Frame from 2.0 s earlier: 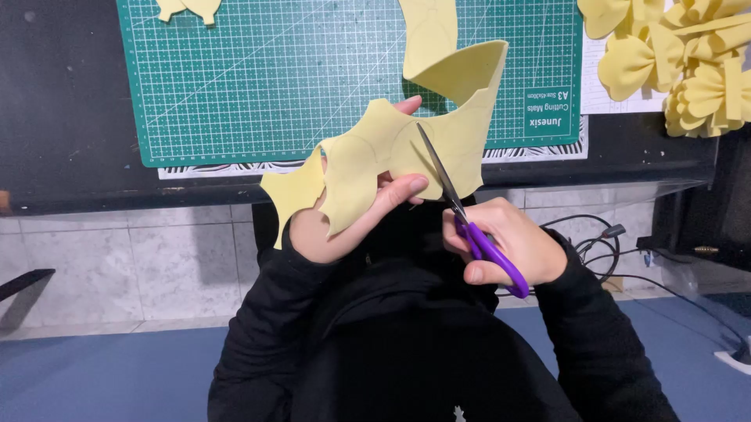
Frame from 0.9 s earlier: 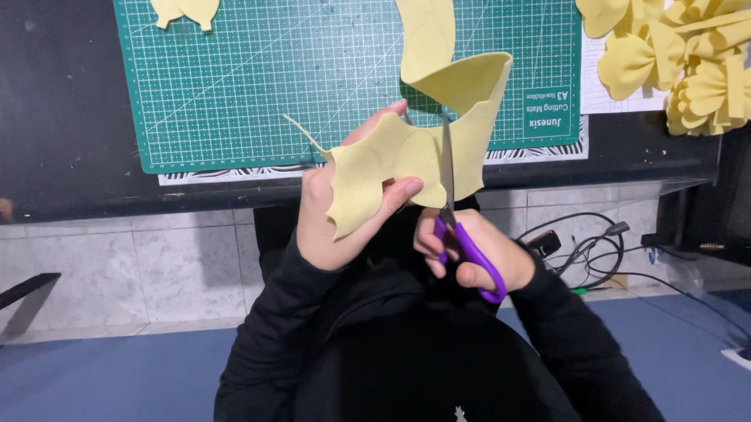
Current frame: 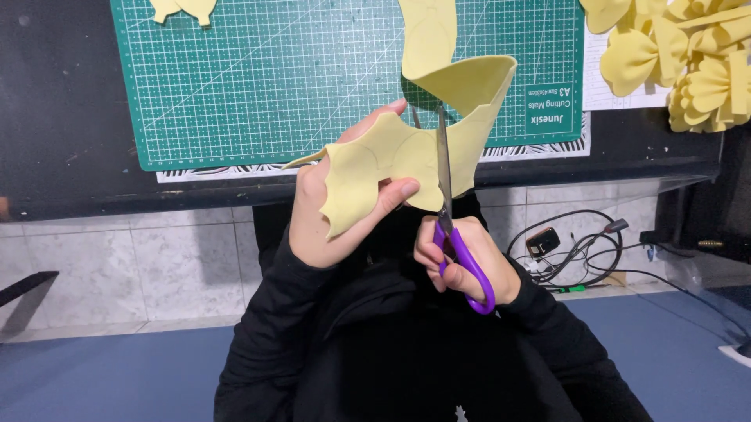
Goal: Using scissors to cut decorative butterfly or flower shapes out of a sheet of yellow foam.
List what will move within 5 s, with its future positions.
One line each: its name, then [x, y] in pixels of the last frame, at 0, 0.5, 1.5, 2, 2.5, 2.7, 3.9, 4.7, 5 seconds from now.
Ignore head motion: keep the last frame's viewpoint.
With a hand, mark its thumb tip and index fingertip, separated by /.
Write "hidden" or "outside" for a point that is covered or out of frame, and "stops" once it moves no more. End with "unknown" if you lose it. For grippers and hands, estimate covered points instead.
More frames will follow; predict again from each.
purple-handled scissors: [448, 220] [452, 218] [463, 215] [470, 217] [472, 215] [466, 215] stops
yellow foam sheet: [408, 152] [415, 152] [424, 153] [423, 153] [426, 148] [431, 142] [456, 158] stops
left hand: [413, 190]/[394, 116] [421, 190]/[411, 140] [424, 195]/[424, 118] [420, 201]/[425, 121] [433, 190]/[411, 111] [426, 161]/[408, 192] [386, 182]/[410, 152] [431, 172]/[430, 180] [430, 168]/[434, 170]
right hand: [444, 276]/[441, 265] [452, 278]/[434, 251] [468, 284]/[471, 247] [469, 284]/[491, 246] [464, 277]/[493, 244] [458, 280]/[484, 249] [470, 263]/[433, 240] [476, 255]/[428, 246] [473, 253]/[433, 248]

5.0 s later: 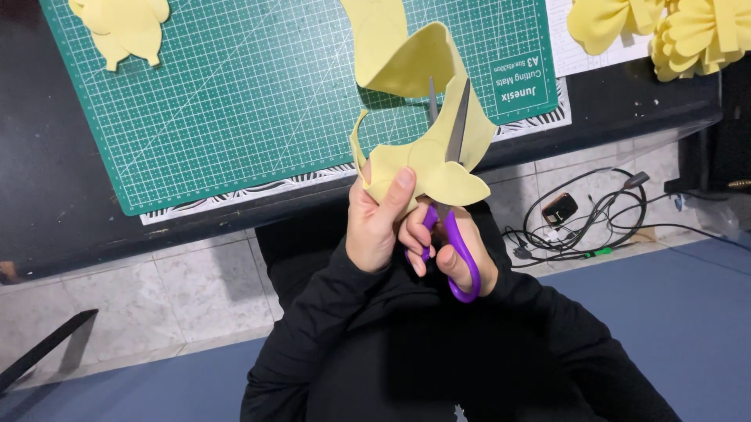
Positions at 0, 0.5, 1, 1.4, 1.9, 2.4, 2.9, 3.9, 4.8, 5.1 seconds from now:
purple-handled scissors: [446, 206] [455, 210] [458, 216] [461, 218] [468, 215] [469, 209] [467, 205] [449, 198] [459, 200] [460, 195]
yellow foam sheet: [427, 155] [430, 159] [427, 157] [424, 161] [427, 166] [421, 170] [420, 158] [402, 136] [406, 133] [409, 134]
left hand: [400, 168]/[408, 167] [406, 173]/[414, 172] [402, 178]/[412, 155] [400, 180]/[410, 157] [415, 176]/[415, 178] [414, 180]/[410, 186] [396, 172]/[395, 165] [407, 171]/[385, 120] [408, 175]/[369, 74] [412, 177]/[374, 77]
right hand: [450, 254]/[419, 247] [456, 263]/[423, 233] [461, 267]/[440, 240] [452, 271]/[453, 252] [464, 278]/[460, 245] [464, 281]/[474, 253] [453, 274]/[469, 254] [447, 269]/[435, 242] [453, 288]/[446, 240] [452, 285]/[445, 233]

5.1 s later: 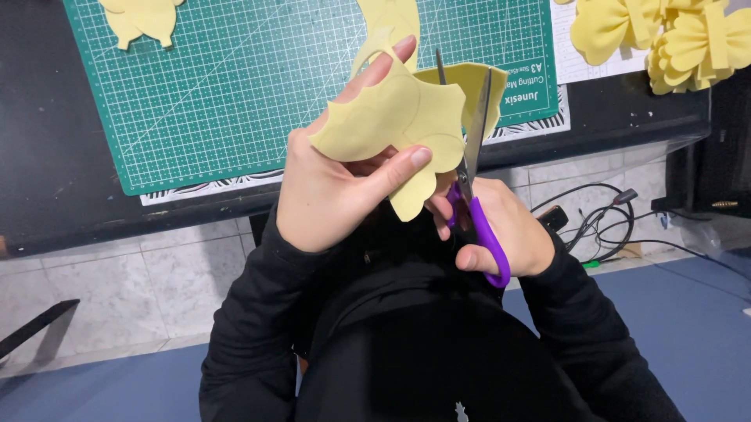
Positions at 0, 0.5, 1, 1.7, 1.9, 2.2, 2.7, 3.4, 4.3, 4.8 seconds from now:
purple-handled scissors: [466, 185] [468, 183] [470, 188] [469, 189] [470, 189] [470, 189] [477, 192] [479, 188] stops
yellow foam sheet: [422, 122] [425, 123] [420, 126] [429, 121] [428, 119] [428, 117] [439, 114] [447, 116] [455, 118] [455, 120]
left hand: [422, 163]/[392, 65] [427, 166]/[399, 61] [419, 174]/[397, 67] [421, 162]/[405, 122] [422, 159]/[413, 95] [418, 156]/[410, 89] [420, 157]/[417, 97] [423, 162]/[424, 86] [431, 173]/[426, 71] [418, 175]/[431, 76]
right hand: [458, 267]/[448, 224] [458, 264]/[453, 222] [459, 272]/[470, 240] [460, 272]/[460, 233] [463, 271]/[462, 231] [463, 271]/[478, 235] [468, 273]/[499, 240] [480, 269]/[495, 226] [482, 273]/[493, 222] [484, 268]/[511, 222]

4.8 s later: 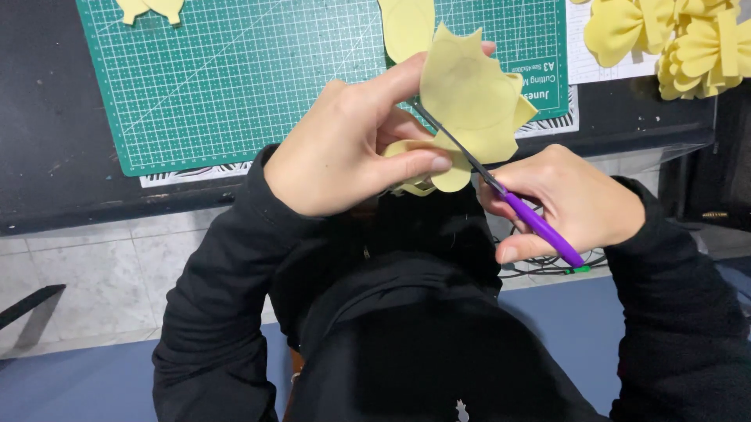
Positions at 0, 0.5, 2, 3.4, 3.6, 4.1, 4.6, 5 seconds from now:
purple-handled scissors: [495, 185] [497, 183] [494, 178] [462, 206] [461, 207] [463, 208] [461, 206] [467, 198]
yellow foam sheet: [476, 115] [479, 114] [478, 118] [448, 149] [445, 152] [447, 154] [451, 147] [457, 144]
left hand: [434, 169]/[457, 68] [442, 167]/[461, 53] [439, 158]/[437, 61] [447, 183]/[447, 171] [442, 189]/[445, 176] [443, 187]/[447, 174] [445, 152]/[442, 146] [441, 144]/[442, 154]
right hand: [493, 266]/[521, 222] [503, 267]/[522, 215] [499, 254]/[531, 215] [438, 275]/[443, 247] [440, 280]/[442, 249] [444, 282]/[448, 251] [442, 273]/[447, 244] [457, 273]/[437, 239]

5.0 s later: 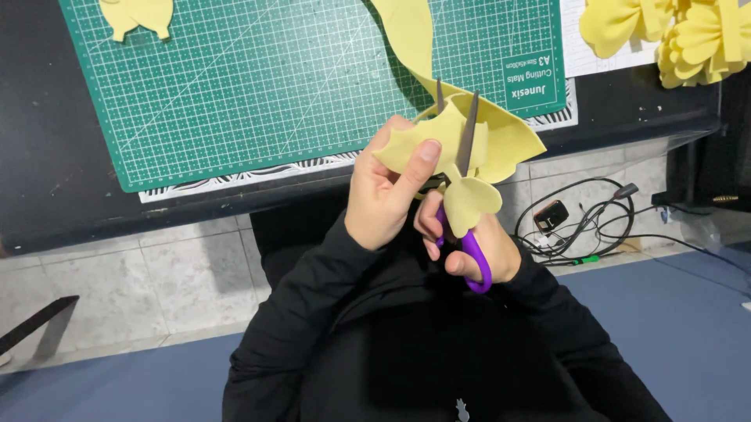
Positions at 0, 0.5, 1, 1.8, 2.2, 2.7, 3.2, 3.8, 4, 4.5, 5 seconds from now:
purple-handled scissors: [460, 195] [459, 194] [450, 206] [450, 205] [451, 202] [452, 198] [452, 202] [453, 201] [455, 203] [459, 204] [462, 206]
yellow foam sheet: [446, 141] [446, 141] [441, 156] [440, 156] [444, 157] [442, 156] [439, 157] [437, 155] [435, 155] [437, 163] [437, 163]
left hand: [430, 142]/[431, 152] [431, 148]/[431, 157] [431, 166]/[434, 168] [426, 169]/[426, 154] [426, 182]/[432, 151] [425, 179]/[427, 138] [426, 171]/[429, 163] [430, 159]/[434, 174] [438, 165]/[439, 174] [440, 180]/[443, 187] [444, 178]/[442, 184]
right hand: [452, 273]/[432, 236] [450, 266]/[443, 239] [458, 276]/[423, 256] [469, 267]/[424, 256] [458, 269]/[419, 246] [455, 256]/[428, 248] [440, 265]/[437, 248] [452, 262]/[437, 244] [453, 269]/[445, 248] [464, 270]/[442, 242] [464, 272]/[462, 252]

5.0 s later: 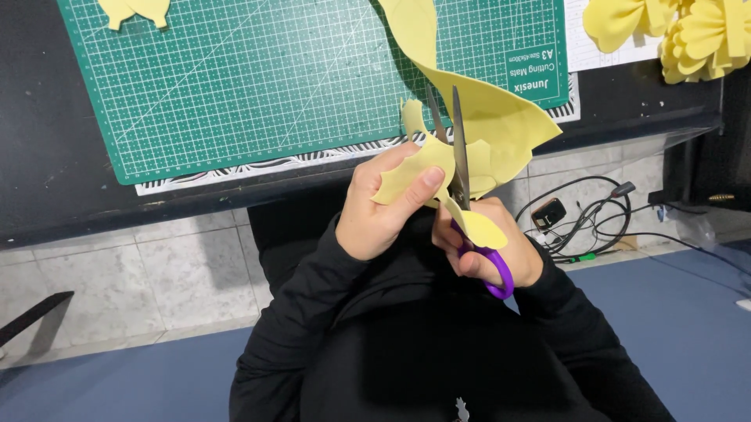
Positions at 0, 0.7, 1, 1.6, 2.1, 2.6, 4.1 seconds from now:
purple-handled scissors: [464, 202] [467, 204] [465, 197] [470, 202] [475, 207] [469, 200] [467, 185]
yellow foam sheet: [439, 157] [441, 148] [444, 153] [442, 156] [442, 156] [441, 142] [440, 124]
left hand: [447, 173]/[444, 179] [433, 166]/[420, 105] [435, 174]/[424, 114] [432, 177]/[421, 108] [429, 180]/[427, 112] [424, 159]/[435, 72] [447, 178]/[450, 137]
right hand: [465, 268]/[463, 248] [451, 275]/[458, 248] [459, 263]/[448, 237] [465, 264]/[449, 245] [462, 273]/[467, 250] [454, 271]/[464, 253] [427, 247]/[444, 240]

